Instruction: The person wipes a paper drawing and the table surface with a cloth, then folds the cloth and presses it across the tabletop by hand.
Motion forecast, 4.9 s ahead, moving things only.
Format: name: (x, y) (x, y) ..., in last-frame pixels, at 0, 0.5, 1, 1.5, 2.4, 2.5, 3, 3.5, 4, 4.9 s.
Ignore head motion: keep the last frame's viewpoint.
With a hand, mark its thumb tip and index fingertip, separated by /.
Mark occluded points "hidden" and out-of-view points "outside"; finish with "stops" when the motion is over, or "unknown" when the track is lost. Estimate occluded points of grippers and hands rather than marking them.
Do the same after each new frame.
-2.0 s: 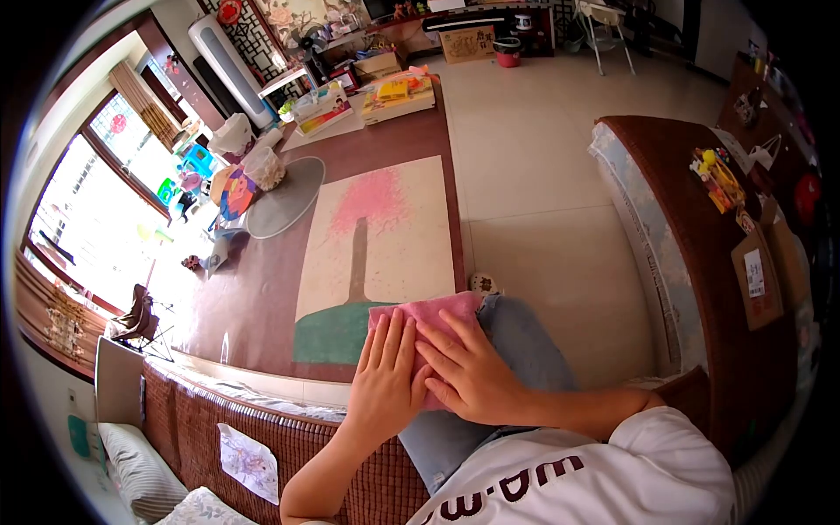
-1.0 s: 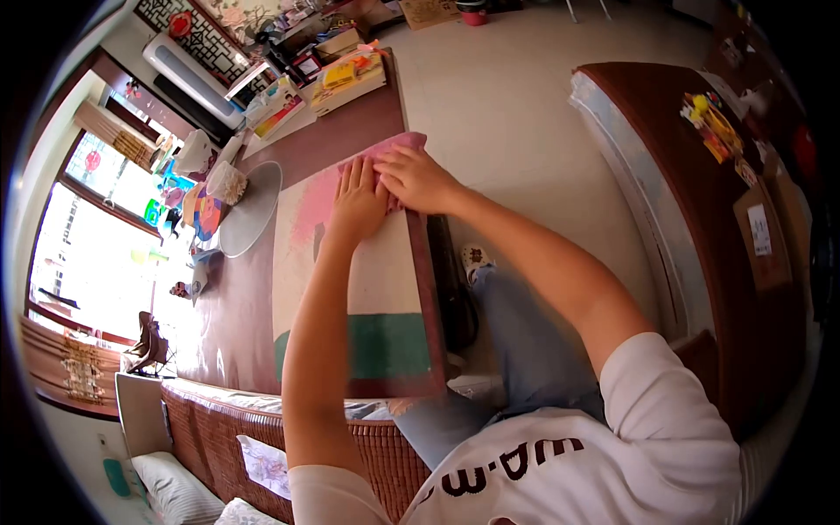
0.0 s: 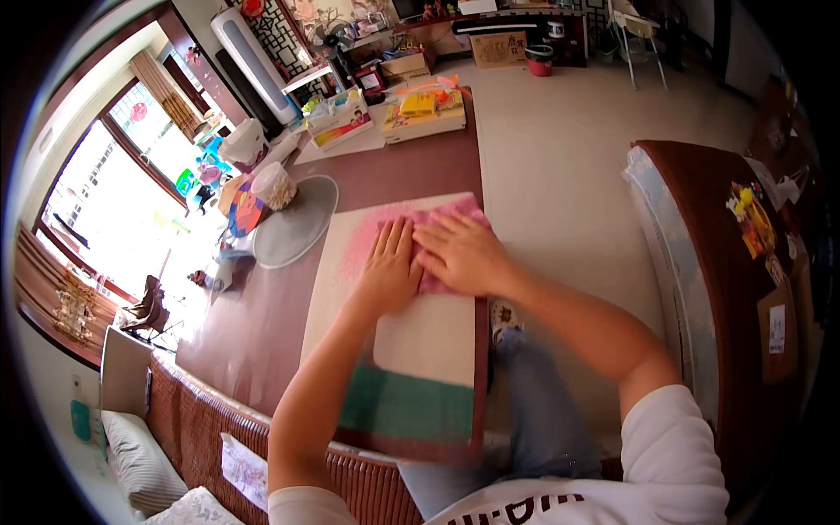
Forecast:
pink cloth: (430, 241) (434, 155) (418, 324) (369, 374) (389, 195) (387, 227) (336, 412) (329, 233) (359, 177) (296, 393)
left hand: (419, 259)/(406, 225) (429, 160)/(416, 144) (410, 341)/(389, 298) (375, 393)/(342, 353) (384, 203)/(372, 184) (383, 240)/(369, 212) (336, 436)/(307, 399) (322, 248)/(309, 224) (348, 183)/(341, 168) (296, 411)/(271, 375)
right hand: (423, 261)/(419, 233) (428, 161)/(428, 150) (411, 353)/(403, 307) (374, 408)/(356, 360) (382, 203)/(384, 184) (380, 243)/(380, 214) (335, 458)/(322, 408) (316, 258)/(318, 228) (345, 180)/(351, 166) (294, 431)/(277, 384)

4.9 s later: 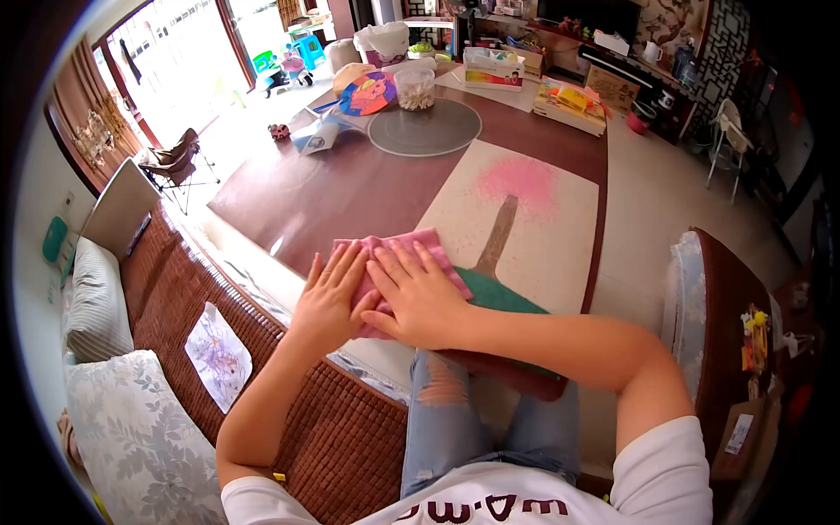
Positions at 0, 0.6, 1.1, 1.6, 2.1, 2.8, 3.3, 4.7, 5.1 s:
pink cloth: (391, 276) (461, 130) (478, 167) (412, 293) (280, 222) (245, 175) (304, 234) (265, 174) (262, 206)
left hand: (378, 295)/(364, 247) (453, 133)/(446, 114) (474, 179)/(461, 150) (410, 311)/(396, 260) (267, 233)/(260, 205) (234, 184)/(233, 169) (303, 245)/(304, 213) (258, 181)/(266, 155) (259, 142)/(261, 124)
right hand: (367, 317)/(373, 259) (451, 131)/(453, 115) (476, 183)/(480, 158) (410, 330)/(413, 274) (261, 252)/(269, 211) (227, 195)/(238, 170) (300, 271)/(309, 225) (253, 193)/(268, 165) (258, 233)/(271, 198)

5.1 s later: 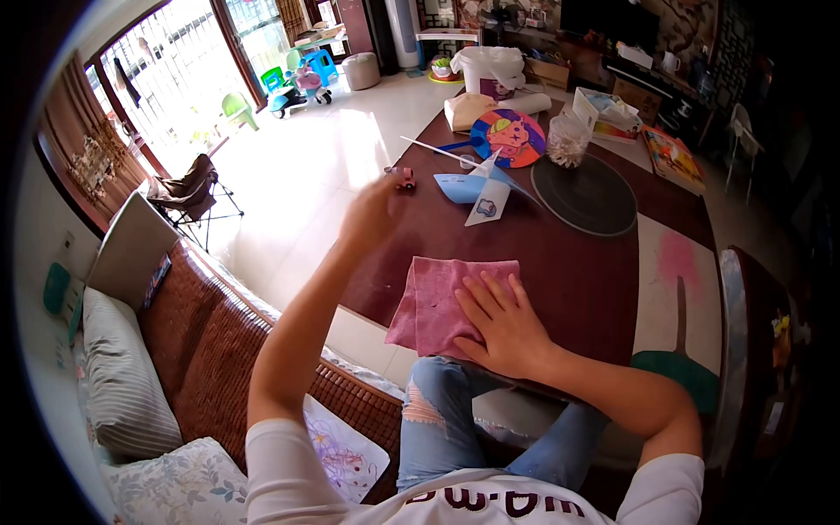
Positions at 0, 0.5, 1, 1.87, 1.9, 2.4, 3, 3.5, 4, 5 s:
pink cloth: (453, 304) (458, 303) (473, 303) (463, 304) (464, 303) (432, 289) (462, 283) (463, 253) (476, 252) (447, 241)
small pink toy car: (403, 179) (407, 170) (562, 166) (589, 197) stops
blue paper pinwheel on a white stick: (482, 189) (482, 189) (482, 189) (489, 185) (497, 179) (669, 158) (679, 200) stops
round colorful cartoon hand fan: (508, 138) (508, 138) (508, 138) (508, 138) (508, 138) (508, 138) (508, 138) (505, 138) (607, 86) (673, 147)
left hand: (406, 202)/(406, 174) (405, 174)/(398, 166) (557, 175)/(549, 160) (442, 153)/(445, 155) (444, 149)/(444, 154) (633, 152)/(632, 151) (468, 141)/(474, 131) (447, 145)/(445, 144) (570, 113)/(563, 111) (602, 145)/(595, 110)
right hand: (459, 344)/(464, 293) (461, 340)/(466, 292) (461, 341)/(467, 290) (462, 340)/(467, 290) (463, 341)/(467, 289) (463, 340)/(462, 299) (458, 312)/(458, 267) (464, 278)/(462, 241) (463, 279)/(461, 242) (480, 274)/(469, 253)

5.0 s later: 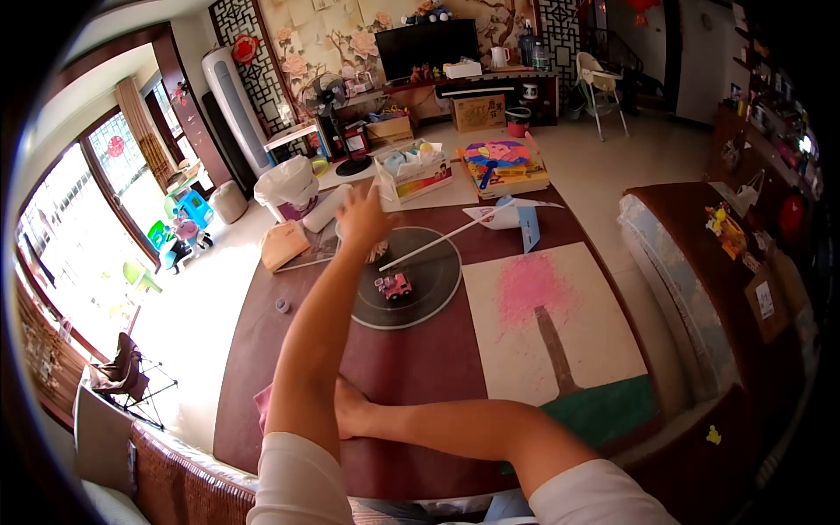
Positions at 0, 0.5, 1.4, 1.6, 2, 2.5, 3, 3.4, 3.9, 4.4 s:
pink cloth: (265, 404) (292, 403) (261, 403) (264, 405) (296, 409) (283, 357) (266, 299) (258, 344) (282, 457) (314, 413)
clear plastic tub of snacks: (370, 239) (426, 210) stops
small tape roll: (283, 306) (283, 306) (362, 248) (413, 253) stops
left hand: (394, 218)/(373, 186) (443, 215)/(405, 182) (365, 251)/(361, 236) (386, 243)/(382, 226) (290, 380)/(289, 356) (273, 372)/(271, 350) (259, 305)/(259, 291) (253, 357)/(249, 339) (290, 480)/(271, 451) (322, 421)/(302, 389)
right hand: (302, 421)/(295, 402) (302, 424)/(288, 395) (303, 419)/(295, 394) (306, 416)/(300, 398) (302, 420)/(291, 387) (284, 376)/(279, 342) (256, 312)/(262, 289) (253, 364)/(254, 335) (307, 490)/(286, 449) (325, 441)/(314, 394)

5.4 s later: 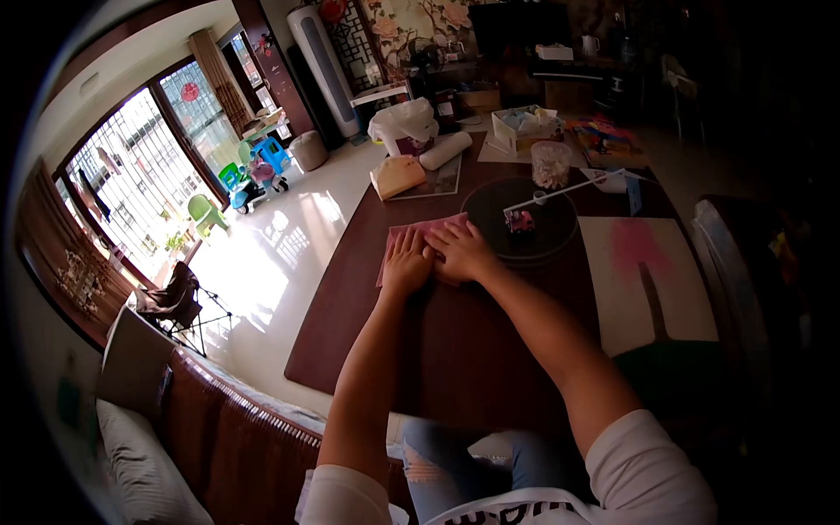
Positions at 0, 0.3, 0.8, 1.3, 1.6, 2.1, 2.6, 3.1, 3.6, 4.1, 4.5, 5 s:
pink cloth: (425, 244) (451, 321) (472, 292) (458, 218) (458, 219) (469, 323) (486, 308) (467, 215) (472, 239) (422, 365) (343, 348) (333, 339)
left hand: (431, 257)/(423, 235) (461, 334)/(443, 302) (483, 301)/(470, 270) (461, 219)/(454, 203) (460, 220)/(452, 203) (478, 333)/(463, 299) (497, 325)/(480, 284) (464, 221)/(460, 205) (471, 243)/(461, 221) (438, 388)/(422, 345) (352, 367)/(336, 334) (338, 350)/(320, 327)
right hand: (430, 261)/(428, 236) (465, 352)/(457, 309) (486, 318)/(481, 277) (462, 223)/(460, 202) (461, 227)/(460, 204) (482, 351)/(477, 305) (497, 344)/(495, 291) (467, 228)/(467, 203) (474, 254)/(473, 226) (442, 402)/(436, 353) (354, 385)/(347, 340) (344, 363)/(330, 327)

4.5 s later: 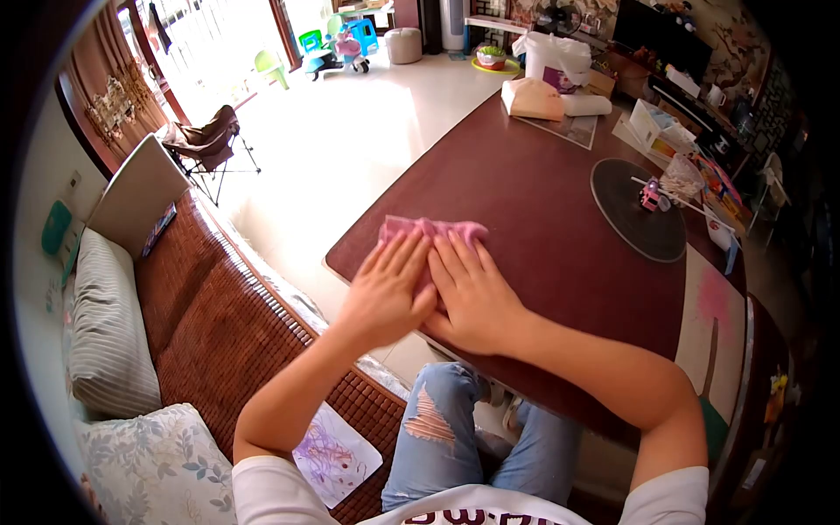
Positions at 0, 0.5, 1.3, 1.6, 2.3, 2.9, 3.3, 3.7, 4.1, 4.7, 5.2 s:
pink cloth: (429, 256) (414, 239) (374, 272) (445, 320) (385, 266) (484, 341) (382, 272) (393, 282) (516, 350) (374, 251) (429, 292)
left hand: (432, 285)/(422, 235) (417, 255)/(400, 217) (390, 296)/(359, 257) (462, 356)/(431, 308) (398, 296)/(374, 254) (506, 374)/(479, 325) (397, 293)/(368, 252) (410, 307)/(379, 265) (548, 387)/(526, 335) (385, 276)/(361, 230) (448, 324)/(416, 275)
right hand: (424, 309)/(438, 248) (417, 275)/(417, 223) (384, 312)/(371, 257) (464, 374)/(451, 313) (391, 317)/(383, 255) (502, 396)/(488, 332) (394, 319)/(380, 252) (409, 329)/(397, 267) (540, 406)/(533, 346) (375, 301)/(374, 232) (438, 348)/(432, 281)

